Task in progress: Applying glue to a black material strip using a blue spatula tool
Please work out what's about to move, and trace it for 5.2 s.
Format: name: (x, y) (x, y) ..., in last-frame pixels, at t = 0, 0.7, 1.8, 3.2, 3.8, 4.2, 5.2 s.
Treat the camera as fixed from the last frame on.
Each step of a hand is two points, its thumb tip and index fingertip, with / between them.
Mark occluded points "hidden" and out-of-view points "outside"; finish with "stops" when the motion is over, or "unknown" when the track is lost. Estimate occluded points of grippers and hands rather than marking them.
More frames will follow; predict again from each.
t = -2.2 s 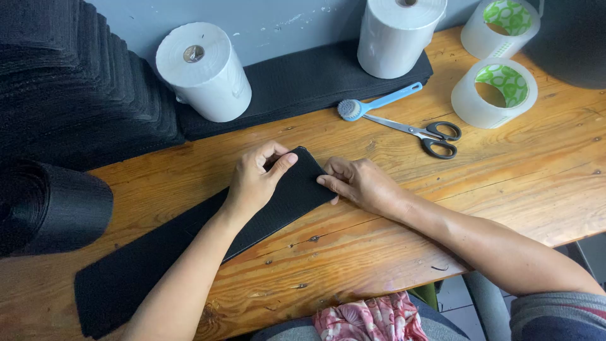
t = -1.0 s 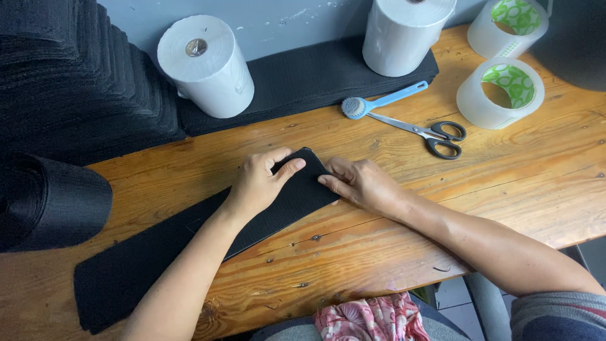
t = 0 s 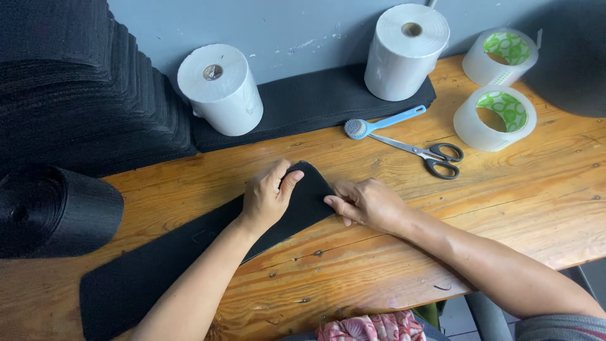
left hand: (301, 172)/(292, 174) (298, 170)/(295, 174) (301, 174)/(300, 176) (302, 172)/(304, 169) (309, 171)/(309, 166) (306, 176)/(298, 173) (304, 176)/(294, 177)
right hand: (329, 201)/(344, 208) (329, 200)/(343, 212) (329, 198)/(342, 200) stops

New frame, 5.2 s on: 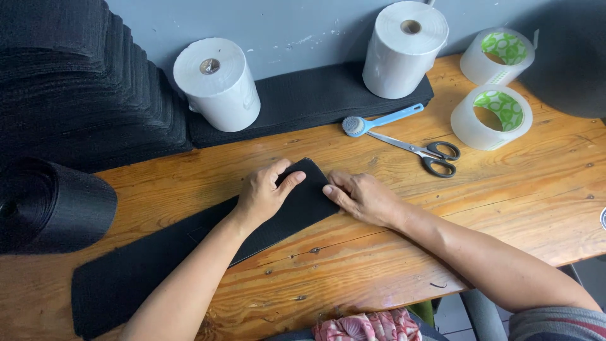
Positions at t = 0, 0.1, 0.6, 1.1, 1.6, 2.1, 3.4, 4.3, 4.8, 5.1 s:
left hand: (302, 173)/(292, 174) (301, 172)/(292, 172) (299, 172)/(292, 171) (300, 171)/(290, 168) (300, 169)/(291, 166) (295, 169)/(290, 170) (307, 179)/(296, 181) (295, 164)/(289, 167) (294, 157)/(298, 158) (295, 159)/(298, 161)
right hand: (328, 189)/(337, 199) (327, 193)/(337, 201) (325, 196)/(338, 201) (324, 196)/(338, 203) (326, 197)/(338, 203) (327, 200)/(340, 206) (328, 186)/(336, 193) (324, 200)/(334, 202) stops

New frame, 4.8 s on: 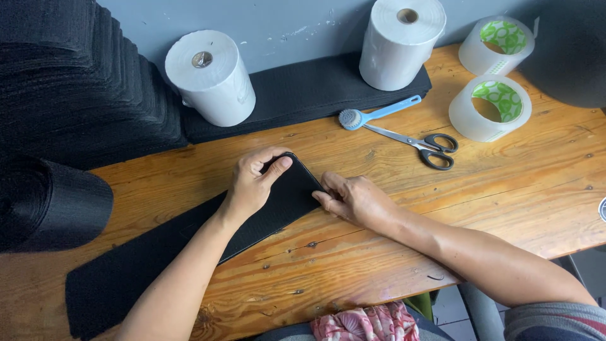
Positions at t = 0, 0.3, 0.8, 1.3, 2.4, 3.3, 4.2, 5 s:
black fabric strip with logo: (192, 244) (192, 245) (218, 236) (316, 180) (352, 172) (349, 174) (344, 199) (346, 196)
left hand: (290, 152)/(294, 152) (291, 154)/(294, 156) (305, 172)/(293, 163) (234, 218)/(228, 199) (210, 175)/(206, 175) (195, 173)/(194, 173) (205, 175)/(211, 172) (209, 171)/(213, 163)
right hand: (318, 196)/(332, 198) (318, 196)/(331, 197) (336, 172)/(342, 177) (457, 128)/(483, 141) (485, 175)/(478, 178) (482, 180)/(483, 189) (481, 180)/(492, 171) (276, 169)/(279, 172)

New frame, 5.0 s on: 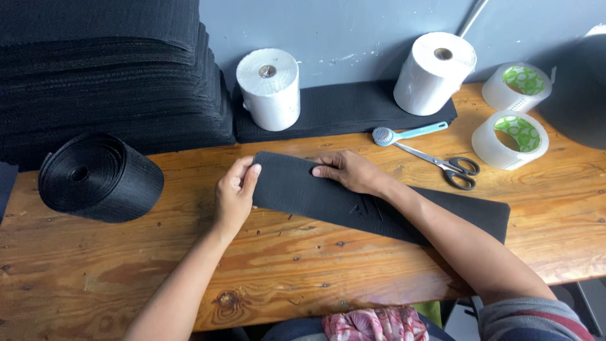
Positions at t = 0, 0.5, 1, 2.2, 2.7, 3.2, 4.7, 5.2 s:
black fabric strip with logo: (374, 203) (372, 193) (349, 190) (337, 160) (302, 146) (275, 177) (285, 168) (291, 167)
left hand: (253, 166)/(257, 160) (278, 170)/(278, 165) (285, 149)/(286, 148) (333, 183)/(317, 170) (251, 163)/(250, 141) (247, 182)/(240, 173) (161, 190)/(153, 186) (166, 189)/(158, 182)
right hand: (313, 171)/(314, 175) (317, 156)/(315, 157) (320, 141)/(315, 137) (377, 52)/(383, 42) (411, 123)/(413, 116) (382, 169)/(379, 162) (399, 150)/(400, 155) (407, 148)/(406, 154)

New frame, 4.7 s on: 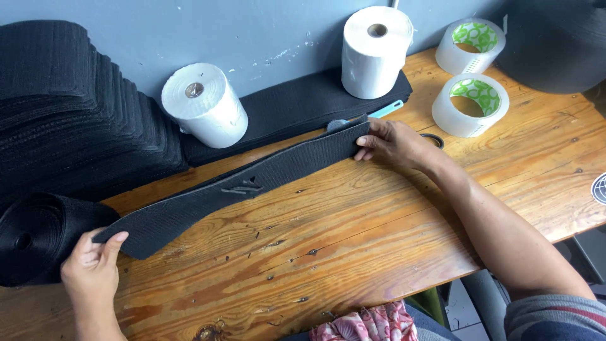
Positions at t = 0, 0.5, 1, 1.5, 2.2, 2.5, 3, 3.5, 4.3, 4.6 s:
black fabric strip with logo: (244, 184) (249, 181) (266, 166) (264, 167) (252, 198) (249, 223) (226, 264) (220, 254) (207, 257) (206, 257)
left hand: (121, 234)/(112, 231) (125, 232)/(115, 227) (141, 201)/(141, 214) (137, 208)/(133, 223) (130, 264)/(127, 284) (117, 278)/(102, 282) (284, 177)/(269, 197) (273, 176)/(262, 188) (270, 174)/(261, 175) (271, 173)/(262, 174)
right hand: (357, 140)/(359, 144) (365, 136)/(365, 142) (386, 129)/(383, 136) (383, 134)/(386, 139) (363, 145)/(388, 148) (352, 161)/(377, 160) (313, 185)/(315, 192) (312, 186)/(310, 188) (313, 187)/(314, 192) (313, 188)/(315, 182)

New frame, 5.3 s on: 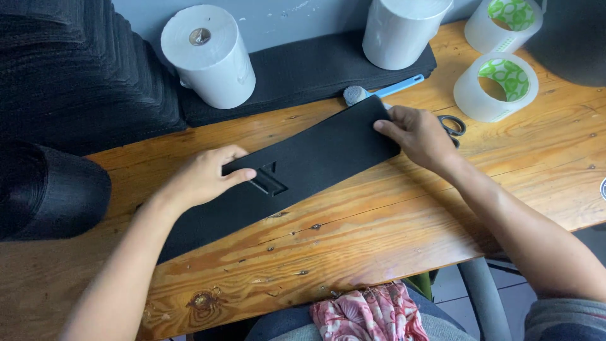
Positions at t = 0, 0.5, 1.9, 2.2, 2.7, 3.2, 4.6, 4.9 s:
black fabric strip with logo: (275, 176) (301, 172) (300, 183) (299, 184) (294, 186) (281, 181) (273, 181) (274, 178)
left hand: (256, 171)/(249, 158) (201, 177)/(192, 175) (177, 234)/(176, 227) (179, 209)/(181, 193) (182, 205)/(164, 187) (260, 198)/(263, 155) (290, 213)/(291, 169) (287, 211)/(288, 167)
right hand: (381, 125)/(386, 130) (412, 128)/(437, 141) (433, 152)/(412, 152) (431, 151)/(404, 149) (432, 149)/(406, 150) (413, 153)/(392, 153) (364, 184)/(362, 153) (377, 187)/(361, 151)

